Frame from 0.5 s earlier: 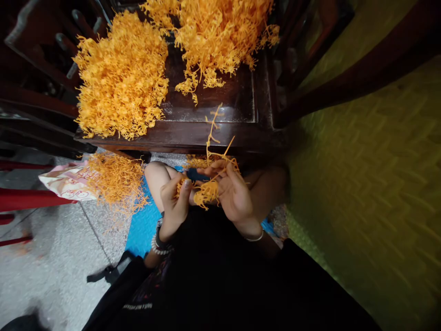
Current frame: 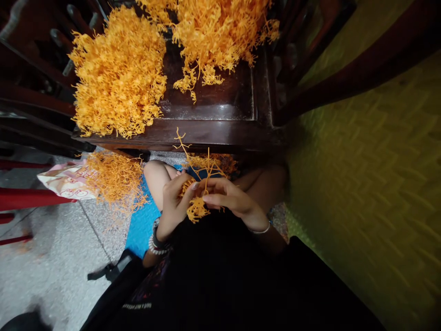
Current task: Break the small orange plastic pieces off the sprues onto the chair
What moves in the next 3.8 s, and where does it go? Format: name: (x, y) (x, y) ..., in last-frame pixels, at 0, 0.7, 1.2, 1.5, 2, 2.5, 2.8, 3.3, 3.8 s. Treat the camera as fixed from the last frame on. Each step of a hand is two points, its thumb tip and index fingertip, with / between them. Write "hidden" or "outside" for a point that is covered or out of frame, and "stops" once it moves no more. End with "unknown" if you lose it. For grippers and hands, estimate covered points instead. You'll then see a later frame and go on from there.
orange branching plastic sprue: (200, 179) (203, 180) (210, 172) (217, 171) (208, 169) (210, 171) (202, 168) (206, 168) (204, 178)
left hand: (196, 182)/(191, 195) (189, 178)/(189, 198) (176, 178)/(185, 178) (188, 193)/(192, 194) (186, 174)/(186, 198) (200, 180)/(206, 179) (198, 180)/(208, 187) (203, 176)/(202, 190) (155, 156)/(171, 180)
right hand: (201, 197)/(198, 196) (209, 204)/(212, 216) (214, 191)/(213, 197) (202, 184)/(213, 194) (241, 164)/(237, 183) (207, 171)/(197, 175) (208, 165)/(194, 167) unknown

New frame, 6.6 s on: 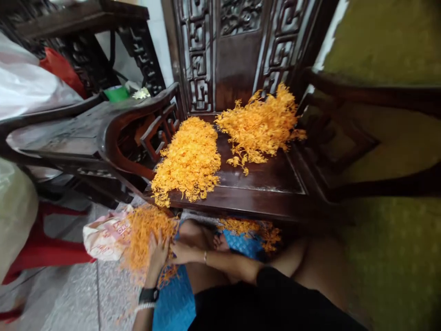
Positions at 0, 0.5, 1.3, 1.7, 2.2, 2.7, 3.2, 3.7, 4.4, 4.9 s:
left hand: (168, 240)/(164, 229) (156, 239)/(151, 231) (143, 252)/(136, 252) (138, 259)/(133, 262) (134, 281)/(127, 277) (180, 254)/(178, 243) (178, 254)/(179, 255) (175, 149)/(176, 156) (207, 186)/(188, 155) (200, 171)/(185, 147)
right hand: (165, 265)/(164, 257) (251, 199)/(248, 201) (202, 243)/(203, 242) unknown

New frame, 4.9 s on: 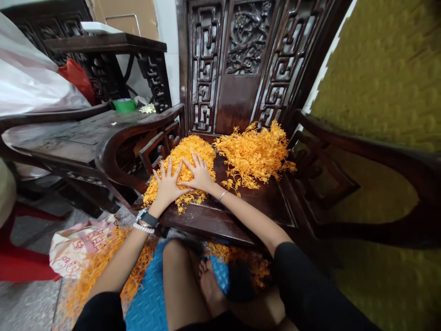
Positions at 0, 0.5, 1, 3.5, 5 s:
short orange plastic sprig: hidden hidden hidden (326, 282) (285, 299)
left hand: (192, 188)/(181, 163) (198, 194)/(194, 176) (246, 295)/(253, 277) unknown
right hand: (178, 184)/(182, 159) (243, 153)/(250, 138) (252, 162)/(266, 149) (327, 286)/(308, 292) (292, 307)/outside

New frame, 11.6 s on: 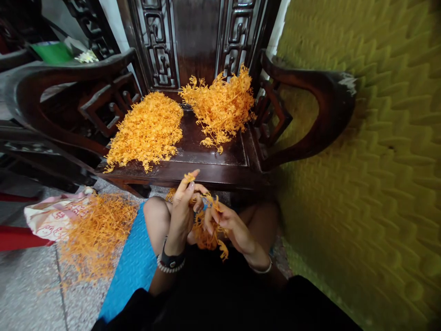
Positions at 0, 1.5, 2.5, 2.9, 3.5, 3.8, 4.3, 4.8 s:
short orange plastic sprig: (212, 204) (230, 198) (236, 200) (228, 205) (232, 202) (229, 201) (241, 198) (238, 198)
left hand: (195, 185)/(197, 182) (226, 224)/(220, 213) (214, 201)/(216, 200) (207, 199)/(209, 219) (213, 207)/(217, 204) (199, 200)/(204, 216) (170, 176)/(165, 184) (145, 99)/(145, 102)
right hand: (216, 217)/(218, 224) (230, 193)/(223, 197) (241, 183)/(223, 203) (238, 184)/(244, 206) (237, 184)/(224, 200) (240, 182)/(251, 205) (246, 177)/(259, 191) (244, 176)/(246, 194)

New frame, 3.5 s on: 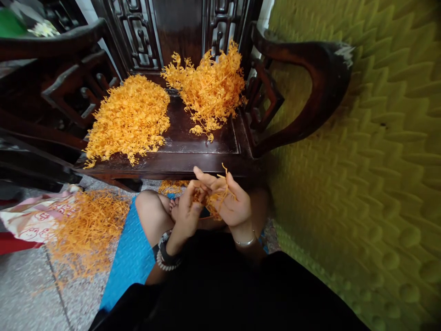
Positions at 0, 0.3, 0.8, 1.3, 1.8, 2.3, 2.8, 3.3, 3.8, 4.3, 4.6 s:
short orange plastic sprig: (223, 190) (220, 190) (232, 186) (230, 186) (234, 174) (228, 175) (240, 173) hidden hidden hidden hidden
long orange plastic sprue with florets: (214, 211) (214, 211) (214, 211) (214, 211) (214, 211) (208, 227) (189, 198) (192, 198) (214, 181) (221, 175) (235, 172)
left hand: (203, 197)/(208, 193) (188, 191)/(195, 207) (155, 167)/(152, 176) (123, 82)/(123, 85) (124, 97)/(128, 86) (226, 212)/(223, 201) (194, 200)/(194, 198) (189, 217)/(196, 225) (178, 198)/(176, 194) (186, 230)/(184, 226) (175, 243)/(168, 244)
right hand: (228, 171)/(214, 189) (231, 169)/(243, 192) (237, 163)/(250, 177) (235, 162)/(238, 181) (243, 151)/(237, 146) (236, 152)/(229, 146) (253, 158)/(229, 155) (221, 186)/(201, 195) (210, 175)/(203, 188) (236, 189)/(242, 215) (244, 193)/(251, 222)

